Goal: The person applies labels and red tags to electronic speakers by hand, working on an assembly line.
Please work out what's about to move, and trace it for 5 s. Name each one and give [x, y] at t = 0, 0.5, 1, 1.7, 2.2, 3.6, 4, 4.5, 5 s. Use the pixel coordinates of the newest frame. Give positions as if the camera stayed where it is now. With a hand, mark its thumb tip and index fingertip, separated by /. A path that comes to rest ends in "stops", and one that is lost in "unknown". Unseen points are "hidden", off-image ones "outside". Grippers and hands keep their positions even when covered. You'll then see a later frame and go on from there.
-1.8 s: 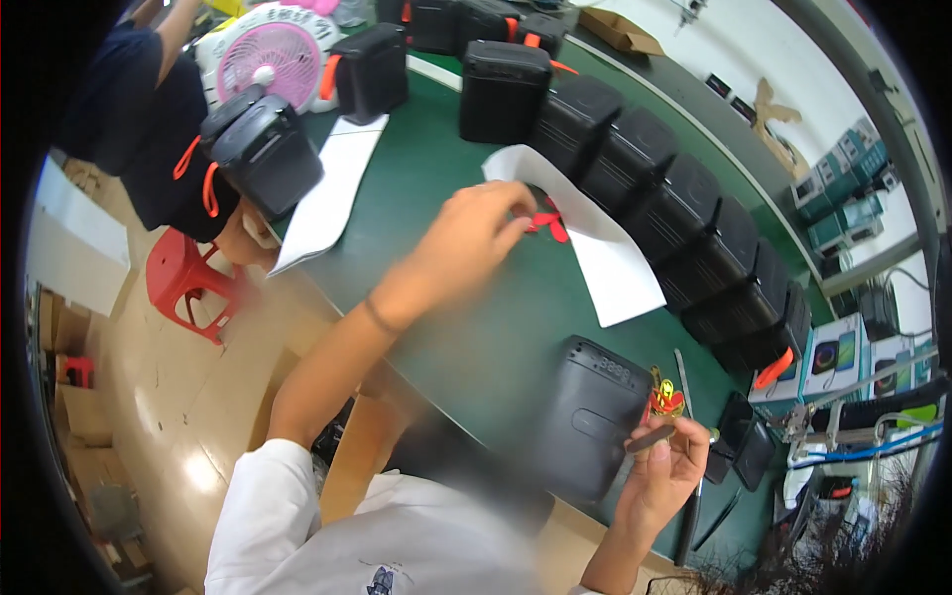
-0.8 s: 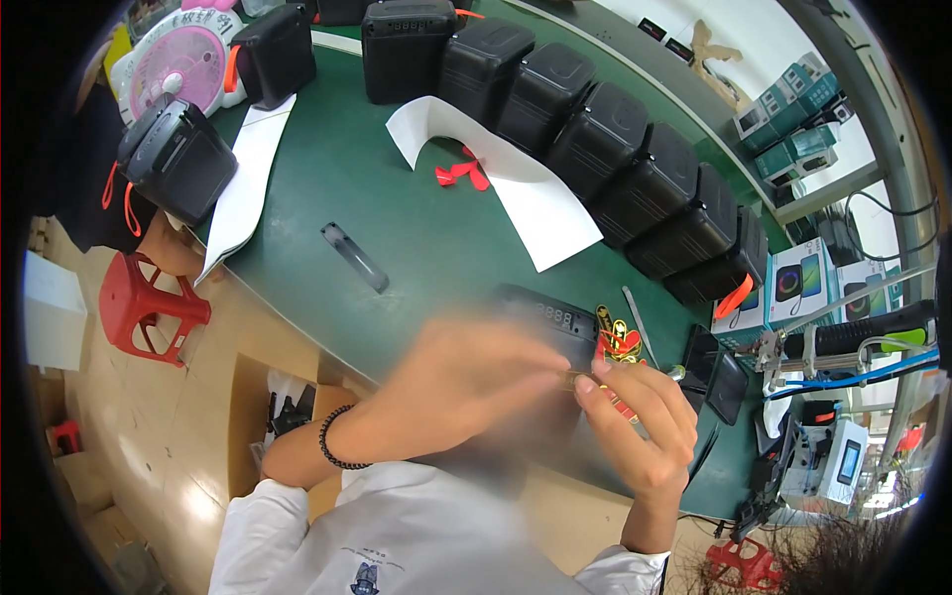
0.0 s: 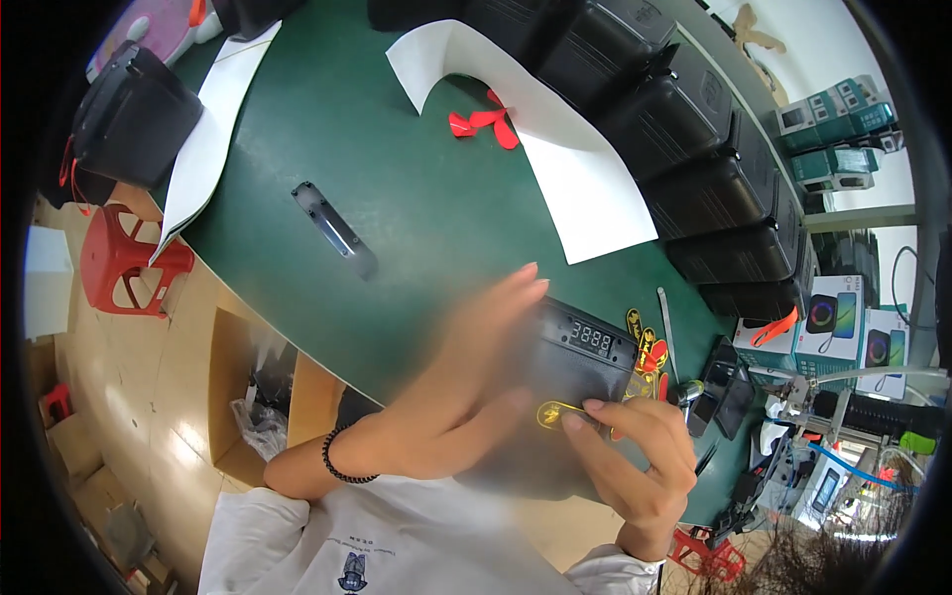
black portable speaker with orange strap: [550, 399] [549, 401] [551, 402] [543, 403] [542, 399] [558, 425] [539, 404] stops
gold and black oval logo badge: [565, 416] [562, 422] [561, 422] [547, 424] [554, 428] hidden [553, 413] [555, 419] [550, 421]
glossy black display cover strip: [333, 229] [333, 229] [333, 229] [333, 229] [333, 229] [607, 317] [562, 336] [570, 340] [561, 347]
left hand: [512, 396]/[532, 286] [515, 401]/[531, 291] [519, 418]/[531, 290] [513, 422]/[516, 288] [525, 432]/[519, 297] [602, 393]/[616, 340] [495, 312]/[523, 254] [525, 323]/[558, 291] [519, 321]/[548, 291]
right hand: [583, 457]/[572, 422] [578, 456]/[570, 427] [574, 454]/[567, 427] [568, 428]/[642, 332] [551, 437]/[630, 336] [609, 384]/[646, 357] [597, 376]/[602, 340] [603, 379]/[602, 347] [594, 378]/[598, 340]

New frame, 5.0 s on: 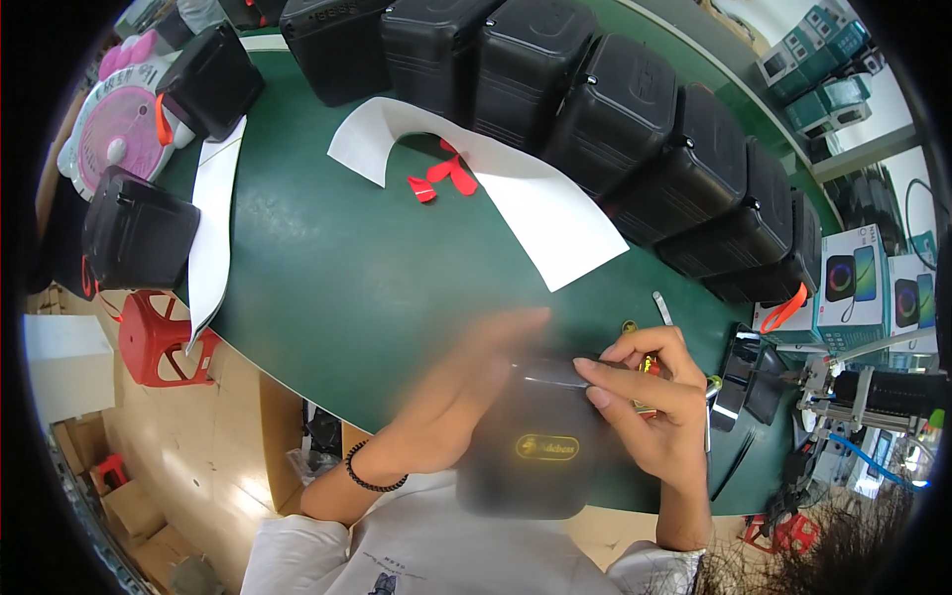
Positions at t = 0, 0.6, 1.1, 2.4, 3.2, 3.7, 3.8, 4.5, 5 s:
black portable speaker with orange strap: [530, 436] [531, 437] [536, 432] [491, 372] [538, 341] [545, 420] stops
gold and black oval logo badge: [546, 446] [546, 449] [545, 458] [466, 384] hidden hidden hidden hidden hidden
glossy black display cover strip: [547, 376] [549, 372] [544, 373] [501, 302] hidden hidden hidden hidden hidden
curled white label sheet: [503, 178] [503, 178] [503, 178] [503, 178] [433, 126] [352, 501] [360, 511] [367, 508] [375, 492]
left hand: [500, 361]/[533, 323] [503, 364]/[536, 326] [497, 374]/[526, 359] [441, 275]/[457, 261] [320, 71]/[309, 70] [431, 533]/[396, 570] [424, 552]/[342, 559] [391, 507]/[363, 483] [403, 493]/[371, 470]
right hand: [591, 399]/[582, 365] [595, 399]/[585, 368] [594, 397]/[583, 352] [504, 445]/[591, 354] [578, 376]/[614, 314] [391, 523]/[371, 460] [395, 505]/[364, 457] [414, 510]/[397, 492] [430, 483]/[420, 488]

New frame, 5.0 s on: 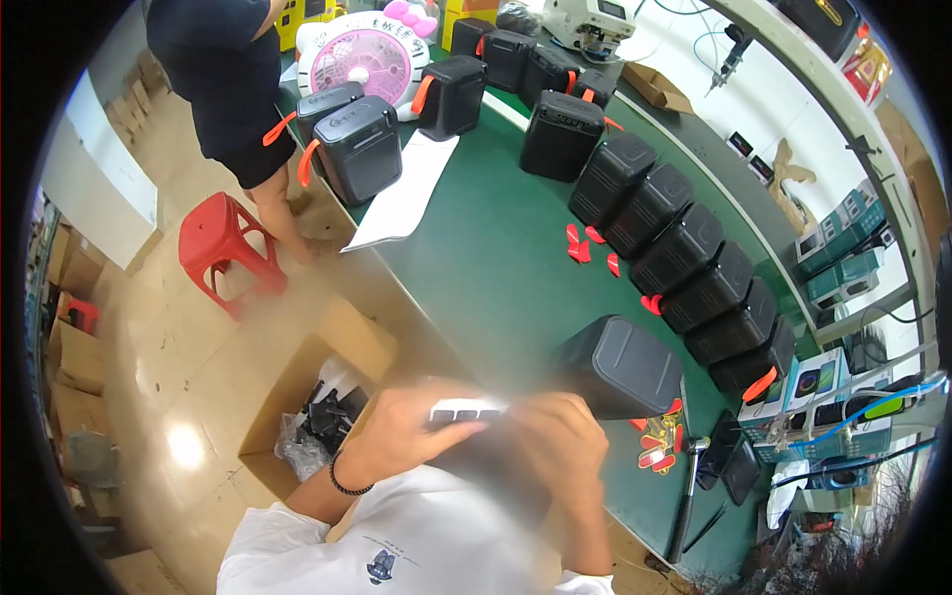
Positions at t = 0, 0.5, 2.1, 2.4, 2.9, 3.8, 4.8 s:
black portable speaker with orange strap: [620, 369] [620, 369] [620, 369] [620, 369] [621, 382] [421, 339] [414, 106]
curled white label sheet: [469, 411] [446, 295] [486, 250] [485, 245] [523, 232] [519, 185] [519, 185]
small black rectangular label: hidden [682, 364] [662, 365] [644, 369] [620, 375] hidden hidden
left hand: [476, 429]/[474, 393] [473, 348]/[447, 312] [504, 322]/[513, 276] [505, 319]/[513, 267] [484, 306]/[463, 234] [387, 357]/[355, 250] [448, 82]/[427, 53]
right hand: [510, 422]/[514, 411] [666, 396]/[682, 378] [656, 377]/[688, 350] [638, 368]/[676, 335] [581, 415]/[649, 356] [473, 415]/[514, 404] [543, 426]/[577, 402]

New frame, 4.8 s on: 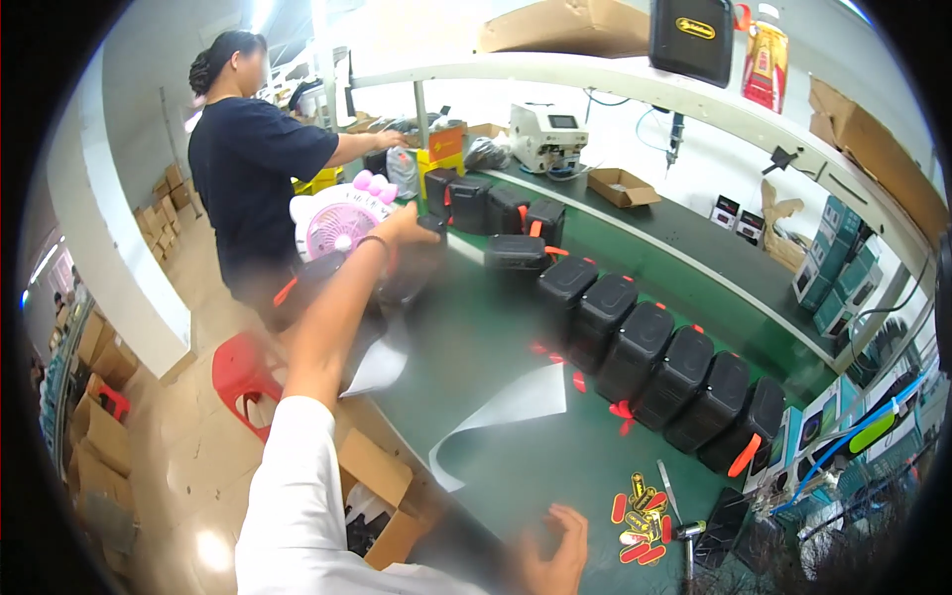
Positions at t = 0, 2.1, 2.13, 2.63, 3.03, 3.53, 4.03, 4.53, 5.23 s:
black portable speaker with orange strap: [409, 265] [421, 296] stops
black portable speaker with orange strap: [515, 265] [515, 265] [531, 272] [520, 269] [543, 495] [581, 503] stops
gold and black oval logo badge: hidden hidden hidden hidden hidden [698, 488] [671, 470] [664, 490] [661, 490]
red oval adhesive backing: hidden hidden hidden hidden hidden [698, 488] [671, 470] [664, 490] [661, 490]
left hand: [433, 240]/[414, 213] [525, 276]/[522, 218] [523, 279]/[521, 223] [507, 269]/[474, 199] [546, 462]/[551, 432] [578, 473]/[585, 442] [639, 492]/[664, 469] [623, 504]/[641, 491] [619, 500]/[637, 490]
right hand: [527, 534]/[556, 511] [533, 531]/[557, 508] [531, 531]/[555, 508] [541, 539]/[561, 520] [651, 532]/[668, 515] [694, 489]/[692, 488] [672, 481]/[680, 457] [657, 500]/[676, 477] [654, 502]/[673, 479]

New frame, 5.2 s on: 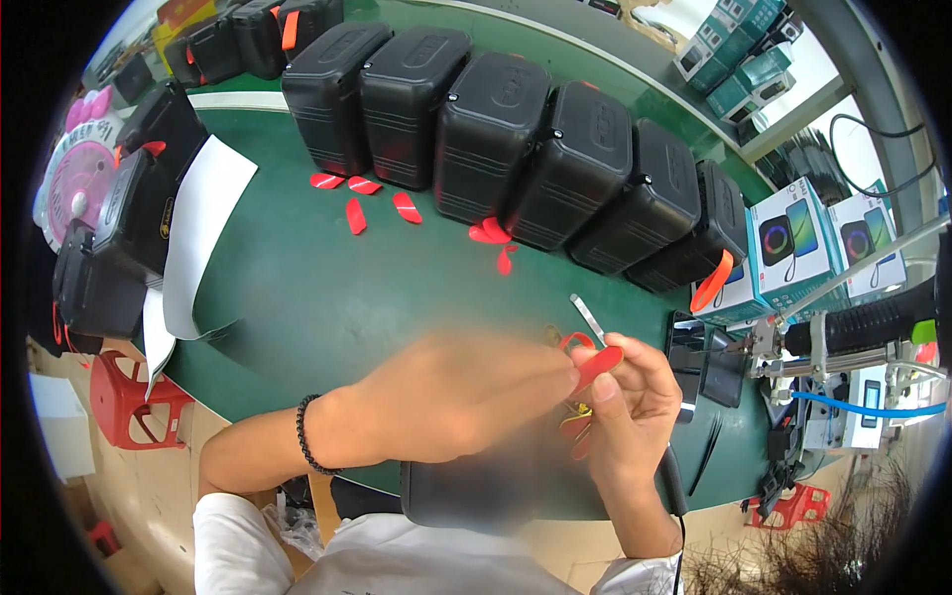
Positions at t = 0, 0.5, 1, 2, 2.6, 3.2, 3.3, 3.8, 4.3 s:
gold and black oval logo badge: [597, 366] [595, 363] [586, 361] [576, 366] [574, 365] [574, 369] [571, 369] [546, 381] [538, 389]
red oval adhesive backing: [597, 366] [595, 363] [586, 361] [576, 365] [574, 363] [419, 200] [383, 196] stops
left hand: [534, 402]/[559, 383] [531, 403]/[552, 383] [523, 392]/[541, 384] [536, 397]/[547, 374] [523, 397]/[540, 377] [402, 244]/[400, 221] [367, 224]/[370, 208] [365, 205]/[382, 192] [380, 193]/[378, 180]
right hand: [591, 387]/[605, 337] [591, 378]/[602, 335] [582, 380]/[597, 328] [575, 381]/[579, 330] [573, 377]/[583, 331] [580, 377]/[582, 329] [576, 378]/[581, 333] [540, 403]/[561, 371] [534, 409]/[547, 380]

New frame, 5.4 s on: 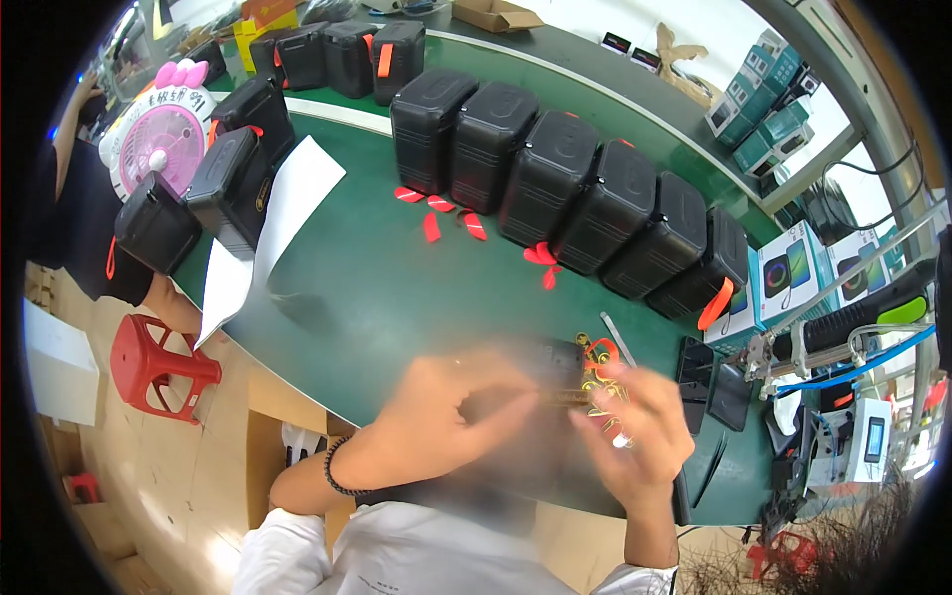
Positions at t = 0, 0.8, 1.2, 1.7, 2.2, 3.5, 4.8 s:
black portable speaker with orange strap: [521, 424] [519, 408] [518, 408] [520, 408] [519, 413] [528, 415] [493, 349]
gold and black oval logo badge: [561, 397] [537, 421] [534, 429] [533, 426] [526, 428] hidden hidden
curled white label sheet: [293, 205] [293, 205] [293, 205] [293, 205] [293, 205] [293, 205] [378, 484]
left hand: [522, 402]/[527, 391] [488, 400]/[491, 321] [497, 414]/[493, 324] [499, 428]/[489, 324] [493, 428]/[482, 327] [520, 405]/[490, 324] [371, 429]/[351, 390]
right hand: [585, 404]/[607, 385] [552, 452]/[538, 426] [552, 456]/[539, 431] [549, 454]/[560, 407] [547, 441]/[593, 365] [514, 506]/[551, 390] [403, 430]/[375, 405]

